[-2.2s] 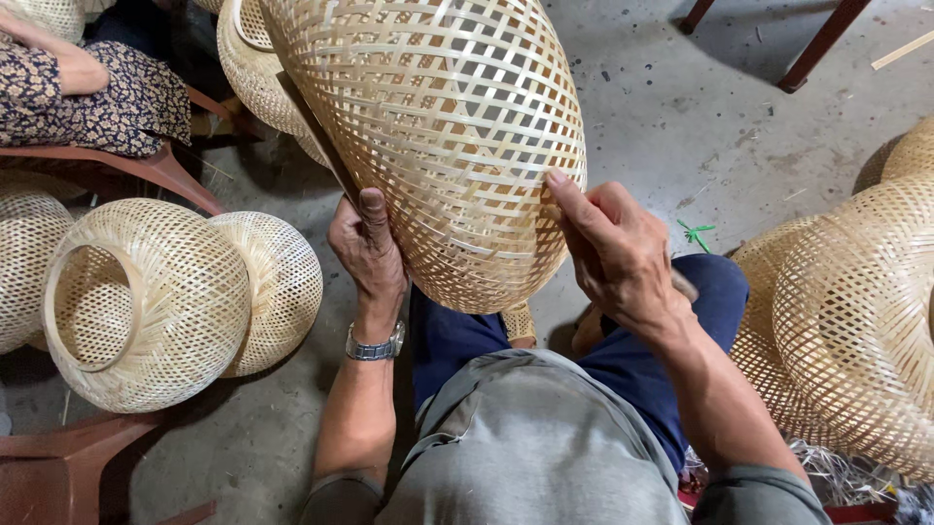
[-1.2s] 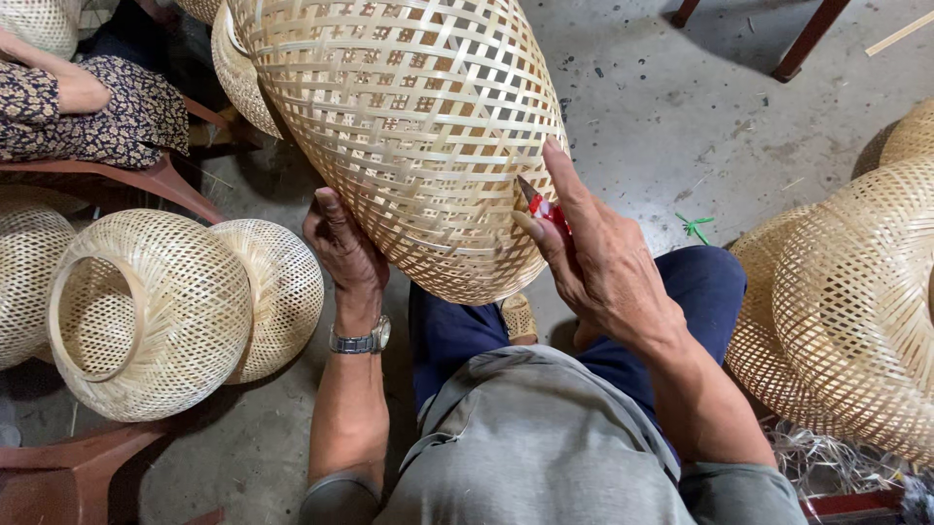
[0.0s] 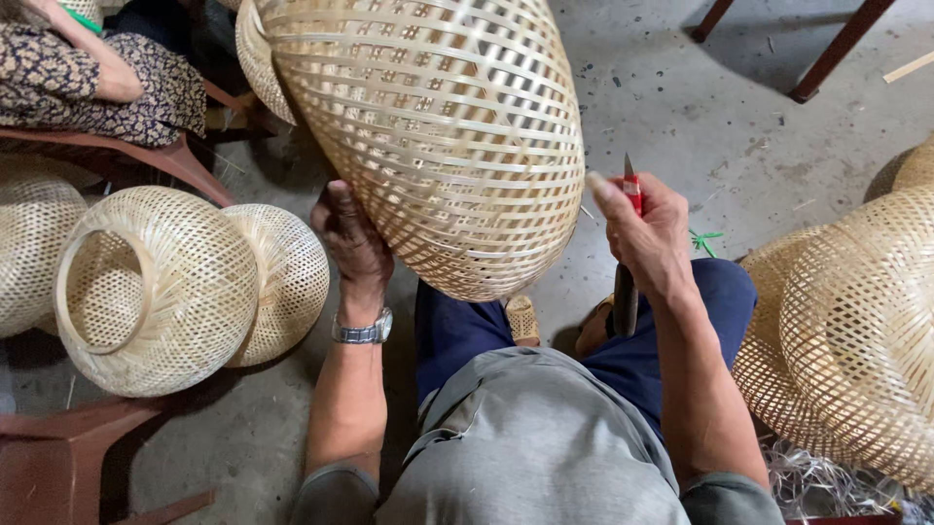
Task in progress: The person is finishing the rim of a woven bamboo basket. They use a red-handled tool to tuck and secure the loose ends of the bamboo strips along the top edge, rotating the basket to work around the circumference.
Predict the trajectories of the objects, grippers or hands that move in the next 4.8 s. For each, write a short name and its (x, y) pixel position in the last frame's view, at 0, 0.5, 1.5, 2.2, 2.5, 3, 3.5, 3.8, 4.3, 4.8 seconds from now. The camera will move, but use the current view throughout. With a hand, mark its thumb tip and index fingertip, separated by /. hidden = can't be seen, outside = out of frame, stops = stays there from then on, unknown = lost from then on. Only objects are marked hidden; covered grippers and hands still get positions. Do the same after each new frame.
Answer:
large woven bamboo basket: (430, 128) (422, 132) (435, 155) (438, 157) (445, 157) (458, 163) stops
knife with red band and long handle: (629, 241) (587, 187) (603, 242) (611, 238) (749, 155) (670, 205) (679, 193) (686, 188) (650, 194) (675, 179)
left hand: (336, 189)/(373, 196) (374, 201)/(382, 188) (441, 247)/(420, 249) (445, 253)/(428, 242) (449, 262)/(424, 270) (436, 267)/(422, 238) (433, 268)/(422, 237) (435, 266)/(421, 235) (428, 266)/(417, 231) (417, 262)/(411, 221)
right hand: (607, 174)/(608, 184) (555, 132)/(543, 104) (519, 227)/(536, 132) (544, 209)/(531, 165) (729, 88)/(745, 42) (561, 232)/(551, 134) (555, 229)/(528, 138) (551, 225)/(513, 144) (551, 215)/(513, 175) (652, 98)/(639, 129)

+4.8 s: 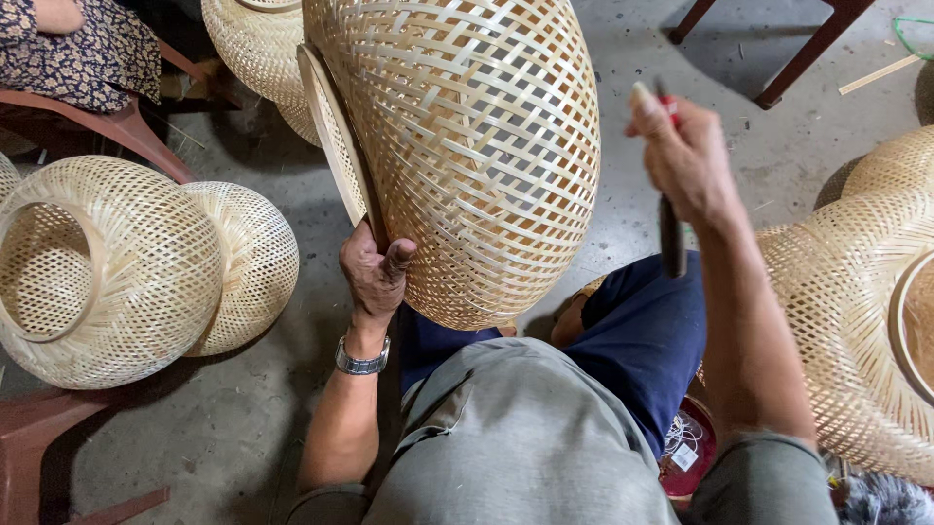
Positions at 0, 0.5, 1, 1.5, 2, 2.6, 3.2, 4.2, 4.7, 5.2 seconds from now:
large woven bamboo basket: (455, 149) (491, 121) (480, 116) (457, 105) (440, 86) (433, 77) (421, 87) (467, 111) (525, 125) (541, 130)
knife with red band and long handle: (668, 175) (610, 194) (643, 158) (592, 309) (607, 275) (588, 245) (639, 242) (656, 224) (677, 223) (653, 273)
left hand: (411, 250)/(400, 207) (329, 77)/(396, 84) (295, 72)/(373, 62) (306, 83)/(354, 61) (318, 105)/(365, 101) (334, 135)/(374, 132) (335, 126)/(374, 117) (365, 93)/(400, 110) (428, 40)/(432, 97) (443, 38)/(475, 70)
right hand: (653, 93)/(634, 124) (610, 139)/(579, 121) (613, 157)/(621, 28) (598, 239)/(574, 244) (602, 224)/(597, 179) (549, 206)/(587, 125) (654, 152)/(675, 103) (565, 219)/(536, 170) (593, 185)/(583, 140) (623, 238)/(648, 173)

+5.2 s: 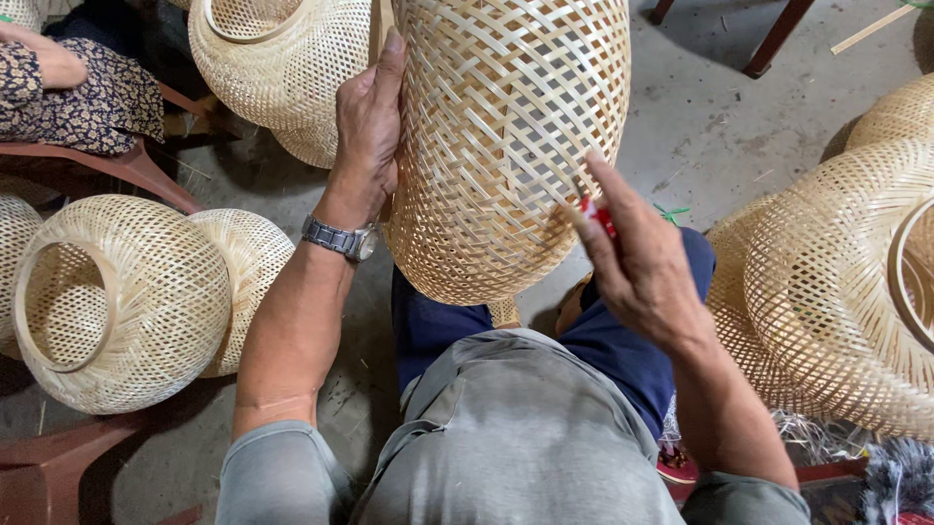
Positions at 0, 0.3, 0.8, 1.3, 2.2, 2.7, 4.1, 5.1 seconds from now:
large woven bamboo basket: (499, 124) (478, 114) (438, 105) (426, 128) (420, 154) (411, 154) (328, 124) (372, 124)
knife with red band and long handle: (616, 251) (625, 249) (608, 181) (565, 190) (566, 189) (616, 200) (542, 240) (585, 236)
left hand: (387, 49)/(430, 75) (351, 60)/(396, 93) (308, 94)/(363, 103) (306, 145)/(356, 141) (235, 112)/(307, 84) (271, 69)/(313, 27) (313, 125)/(348, 138) (248, 110)/(286, 72)
right hand: (583, 219)/(598, 152) (610, 188)/(610, 148) (592, 106)/(574, 110) (564, 112)/(520, 110) (556, 106)/(544, 137) (567, 158)/(583, 142) (502, 199)/(514, 149) (556, 212)/(589, 143)

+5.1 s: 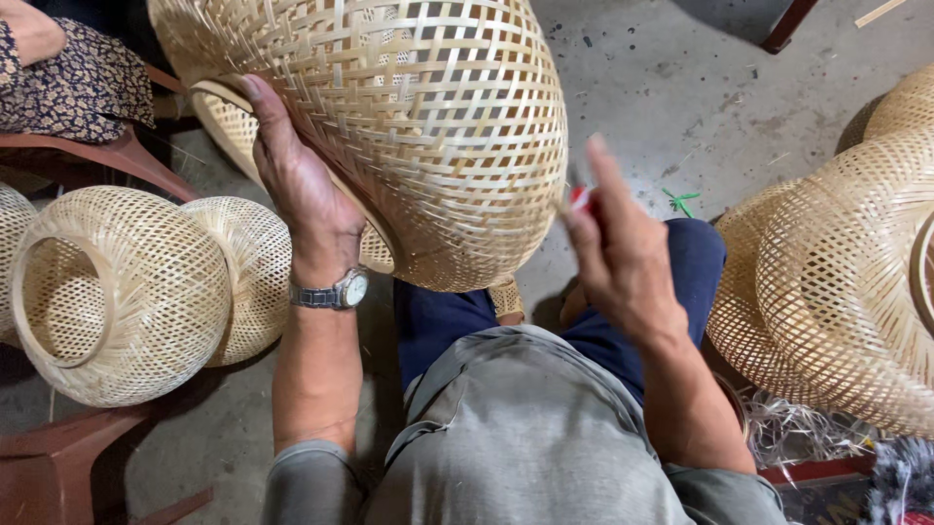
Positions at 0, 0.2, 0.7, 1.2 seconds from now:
large woven bamboo basket: (376, 114) (402, 117) (421, 125) (436, 140)
knife with red band and long handle: (601, 236) (572, 257) (633, 243) (629, 230)
left hand: (244, 100)/(284, 57) (251, 96)/(291, 63) (258, 82)/(323, 39) (280, 48)/(346, 14)
right hand: (571, 209)/(609, 137) (532, 241)/(572, 159) (550, 237)/(576, 142) (559, 220)/(542, 178)

